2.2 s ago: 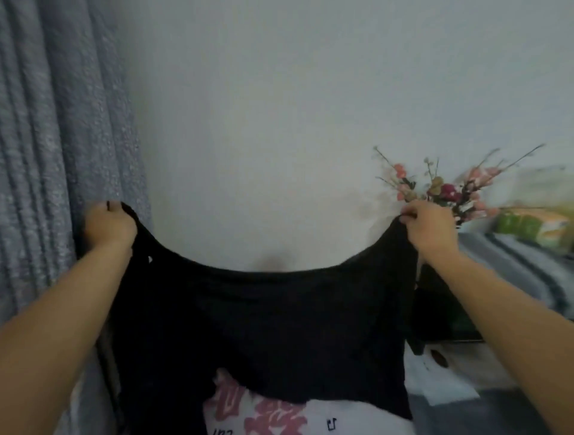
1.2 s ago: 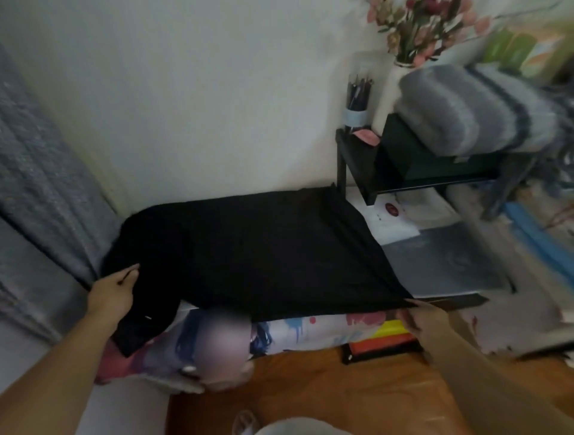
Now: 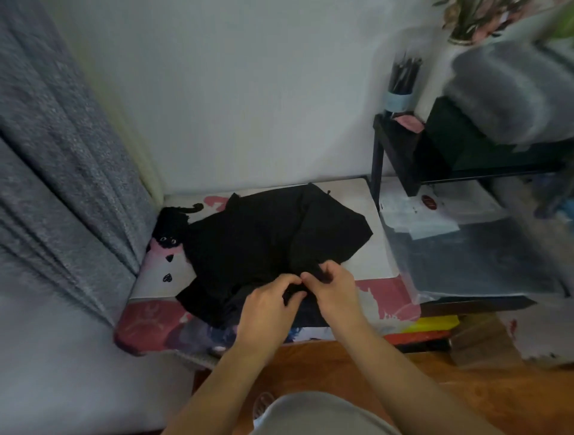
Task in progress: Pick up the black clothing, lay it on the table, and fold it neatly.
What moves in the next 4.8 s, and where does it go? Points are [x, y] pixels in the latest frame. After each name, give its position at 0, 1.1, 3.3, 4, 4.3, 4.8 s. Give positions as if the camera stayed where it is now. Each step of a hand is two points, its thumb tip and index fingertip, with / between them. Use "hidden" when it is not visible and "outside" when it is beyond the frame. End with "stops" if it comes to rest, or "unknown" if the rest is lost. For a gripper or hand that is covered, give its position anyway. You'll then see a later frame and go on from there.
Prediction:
black garment: [274, 242] [264, 241] [284, 232] [256, 226] [253, 226] [261, 223]
left hand: [303, 290]/[302, 277] [269, 271]/[273, 295] [117, 138]/[109, 150] [299, 278]/[301, 258] [290, 268]/[297, 253] [279, 265]/[290, 257]
right hand: [304, 273]/[306, 280] [304, 264]/[295, 264] [487, 218]/[479, 222] [313, 243]/[300, 251] [300, 249]/[280, 246] [300, 245]/[281, 244]

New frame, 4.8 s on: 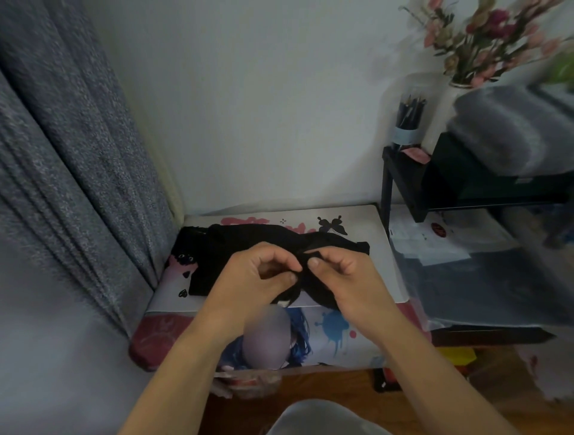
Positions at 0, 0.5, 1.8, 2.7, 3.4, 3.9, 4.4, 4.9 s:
black garment: [278, 238] [292, 243] [302, 134] [313, 140] [313, 231] [339, 216] [303, 137] [323, 212]
left hand: [292, 276]/[303, 268] [296, 273]/[298, 258] outside [280, 116]/[290, 119] [276, 232]/[279, 204] [320, 162]/[321, 145] [180, 52]/[185, 49] [266, 283]/[267, 272]
right hand: [312, 259]/[295, 257] [307, 276]/[287, 266] outside outside [328, 102]/[331, 113] outside outside [343, 3]/[346, 24]

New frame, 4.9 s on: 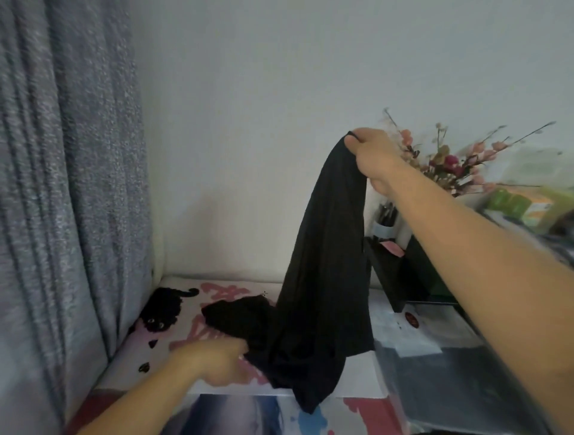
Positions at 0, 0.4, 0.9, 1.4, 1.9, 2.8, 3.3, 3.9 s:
black garment: [318, 296] [326, 293] [334, 298] [323, 294] [329, 284] [306, 318] [326, 305] [323, 316]
left hand: [254, 366]/[254, 352] [345, 229]/[325, 219] [346, 208]/[335, 200] [329, 219]/[332, 219] [322, 219]/[324, 239] [313, 236]/[320, 248] [281, 320]/[289, 311] [309, 298]/[297, 272]
right hand: [349, 141]/[349, 153] [329, 135]/[326, 148] [339, 139]/[334, 151] [358, 141]/[345, 151] [373, 129]/[366, 141] [327, 177]/[326, 194] [346, 199]/[339, 201] [330, 224]/[322, 226]

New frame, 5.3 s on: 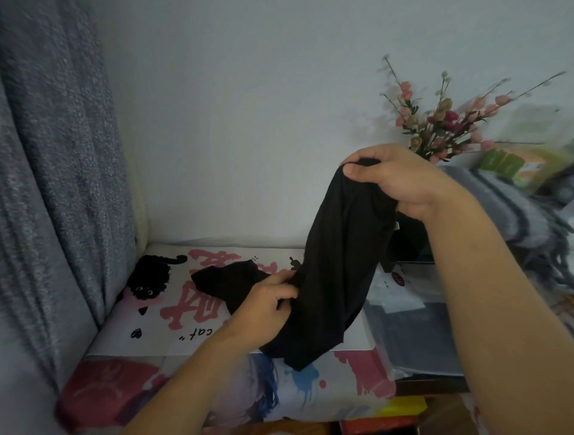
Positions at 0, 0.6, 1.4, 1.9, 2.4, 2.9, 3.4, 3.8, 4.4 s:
black garment: [323, 278] [318, 275] [303, 271] [324, 359] outside [297, 390] [289, 71] [276, 51] outside
left hand: [291, 300]/[307, 302] [243, 295]/[249, 304] [198, 241]/[203, 229] [171, 368]/[164, 371] outside [140, 359]/[160, 330] outside outside unknown
right hand: [343, 171]/[337, 172] [371, 170]/[369, 173] [380, 197]/[372, 197] [384, 310]/[373, 308] outside [377, 316]/[380, 331] outside outside unknown

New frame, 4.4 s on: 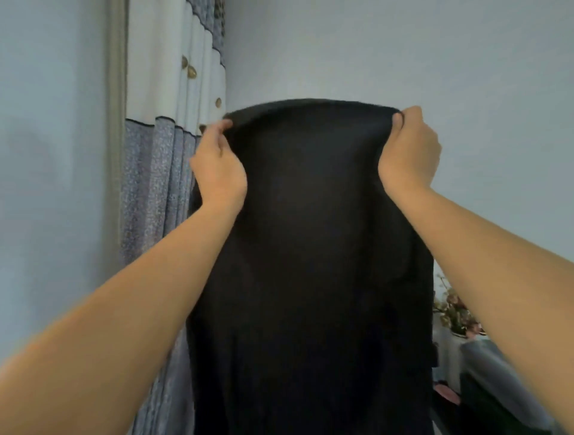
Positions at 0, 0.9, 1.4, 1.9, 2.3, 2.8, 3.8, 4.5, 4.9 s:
black garment: [314, 278] [319, 282] outside outside outside outside [314, 349] [326, 336] [336, 377]
left hand: [222, 151]/[235, 137] [233, 199]/[242, 185] outside unknown
right hand: [394, 124]/[392, 135] [372, 182]/[368, 189] outside outside outside outside [488, 182]/[472, 168] [404, 245]/[396, 237] [409, 279]/[401, 270]

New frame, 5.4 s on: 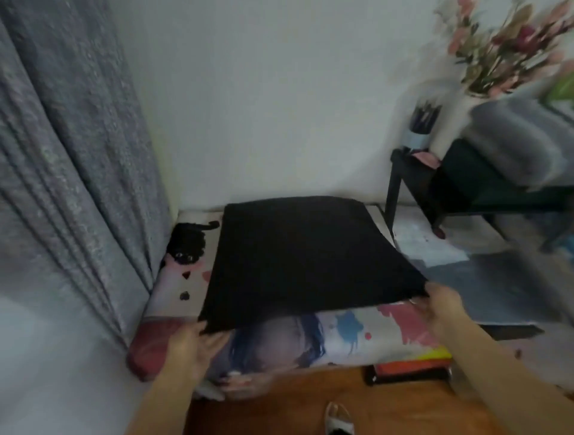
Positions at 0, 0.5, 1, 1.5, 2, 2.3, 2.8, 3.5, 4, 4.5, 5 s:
black garment: [300, 256] [311, 297] [313, 219] [308, 250] [306, 253] [302, 280] [302, 280] [299, 276] [299, 278] [304, 286] [303, 293]
left hand: [205, 327]/[209, 324] [220, 308]/[224, 300] [203, 217]/[205, 206] [238, 294]/[240, 299] [233, 297]/[233, 299] [223, 343]/[219, 354] [206, 231]/[210, 233] [207, 335]/[206, 345] [227, 337]/[215, 354] [220, 354]/[220, 355] [216, 371]/[211, 368]
right hand: [424, 289]/[417, 283] [406, 277]/[395, 274] [425, 195]/[414, 191] [397, 266]/[392, 269] [394, 277]/[392, 281] [394, 336]/[396, 335] [403, 226]/[399, 222] [396, 327]/[393, 322] [383, 326]/[401, 337] [394, 334]/[393, 334] [400, 350]/[401, 347]

